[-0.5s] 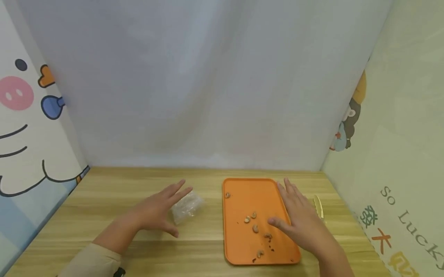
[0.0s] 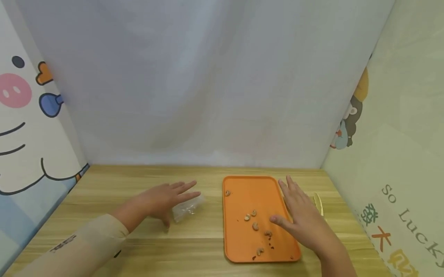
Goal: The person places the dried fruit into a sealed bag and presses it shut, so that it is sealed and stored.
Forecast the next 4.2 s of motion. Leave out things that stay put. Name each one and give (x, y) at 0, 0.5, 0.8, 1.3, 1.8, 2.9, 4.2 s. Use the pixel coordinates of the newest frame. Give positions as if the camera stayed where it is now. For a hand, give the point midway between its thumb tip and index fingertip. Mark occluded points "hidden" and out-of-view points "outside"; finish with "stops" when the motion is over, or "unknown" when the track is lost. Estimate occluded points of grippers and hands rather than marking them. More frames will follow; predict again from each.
small clear plastic bag: (187, 207) (184, 209) (184, 202) (183, 195) (182, 195) (176, 195) (176, 195)
yellow-tipped metal tongs: (320, 210) (320, 210) (320, 210) (320, 210) (320, 210) (320, 210) (287, 214)
left hand: (184, 207) (184, 205) (187, 198) (181, 180) (182, 187) (173, 190) (174, 191)

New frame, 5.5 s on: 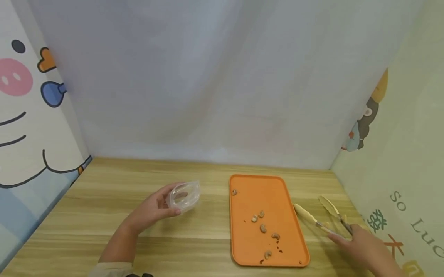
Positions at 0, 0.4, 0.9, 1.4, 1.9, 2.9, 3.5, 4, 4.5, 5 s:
small clear plastic bag: (184, 196) (185, 198) (185, 198) (186, 198) (187, 199) (185, 197) (186, 202) (187, 206) stops
yellow-tipped metal tongs: (331, 223) (330, 215) (322, 215) (318, 226) (318, 238) (314, 240) (315, 241) (312, 239) (306, 230) (291, 224)
curved cashew nut: (275, 235) (275, 235) (275, 235) (275, 235) (275, 235) (274, 234) (274, 234) (272, 232) (264, 219) (247, 211)
left hand: (183, 193) (184, 195) (185, 195) (185, 195) (186, 196) (184, 195) (185, 198) (185, 203) stops
right hand: (330, 228) (329, 218) (320, 221) (317, 232) (315, 239) (313, 242) (312, 243) (312, 240) (305, 232) (289, 224)

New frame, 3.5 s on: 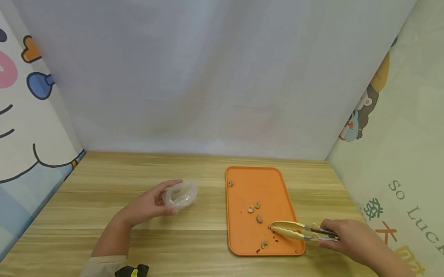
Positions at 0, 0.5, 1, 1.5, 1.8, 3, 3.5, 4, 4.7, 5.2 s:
yellow-tipped metal tongs: (306, 232) (305, 230) (298, 220) (281, 212) (274, 210) (247, 201) (236, 196) (225, 192) (218, 190) (222, 191)
curved cashew nut: (271, 226) (269, 224) (261, 211) (244, 203) (238, 201) (211, 196) (200, 194) (190, 194) hidden hidden
right hand: (310, 234) (309, 231) (302, 223) (286, 216) (282, 216) (256, 205) (246, 198) (236, 195) (231, 193) (234, 194)

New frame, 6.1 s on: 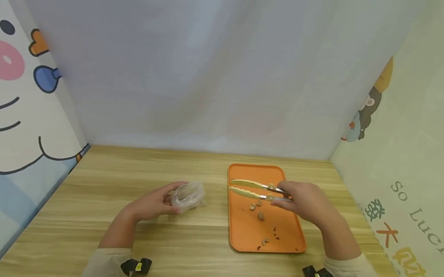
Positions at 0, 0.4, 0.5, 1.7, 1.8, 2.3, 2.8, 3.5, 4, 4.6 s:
yellow-tipped metal tongs: (262, 192) (268, 196) (270, 197) (295, 221) (295, 224) (301, 234) (300, 240) (298, 241) (298, 238) (290, 229)
curved cashew nut: (264, 242) (264, 242) (264, 242) (264, 242) (264, 242) (264, 242) (264, 242) (263, 240) (262, 238) (254, 227)
right hand: (270, 198) (276, 203) (277, 204) (299, 225) (300, 227) (306, 236) (307, 241) (306, 241) (306, 239) (298, 231)

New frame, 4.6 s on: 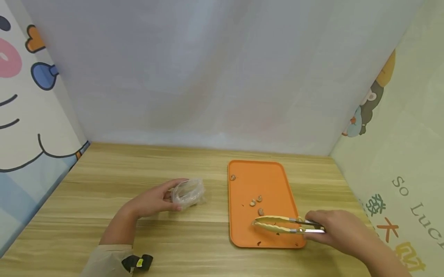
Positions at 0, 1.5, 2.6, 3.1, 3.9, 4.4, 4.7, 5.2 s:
yellow-tipped metal tongs: (291, 225) (258, 202) (232, 186) (227, 184) (237, 185) (251, 184) (259, 187) (269, 195)
curved cashew nut: (255, 223) (224, 200) (201, 187) (192, 185) hidden hidden hidden hidden
right hand: (299, 227) (268, 204) (245, 188) (237, 188) (248, 188) (261, 191) (267, 194) (276, 202)

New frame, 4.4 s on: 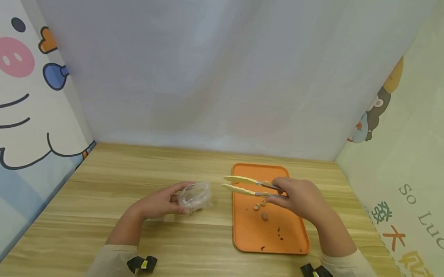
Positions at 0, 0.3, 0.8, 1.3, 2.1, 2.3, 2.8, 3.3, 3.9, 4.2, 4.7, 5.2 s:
yellow-tipped metal tongs: (256, 188) (263, 191) (274, 199) (289, 208) (295, 220) (295, 221) (295, 222) (295, 223) (294, 222) (295, 221) (294, 217) (282, 209)
plump cashew nut: (265, 216) (265, 216) (265, 216) (265, 216) (265, 216) (265, 216) (265, 216) (265, 216) (265, 214) (265, 213) (266, 210) (253, 202)
right hand: (265, 194) (272, 198) (281, 206) (293, 214) (301, 224) (300, 225) (300, 226) (298, 225) (297, 225) (298, 224) (299, 222) (290, 213)

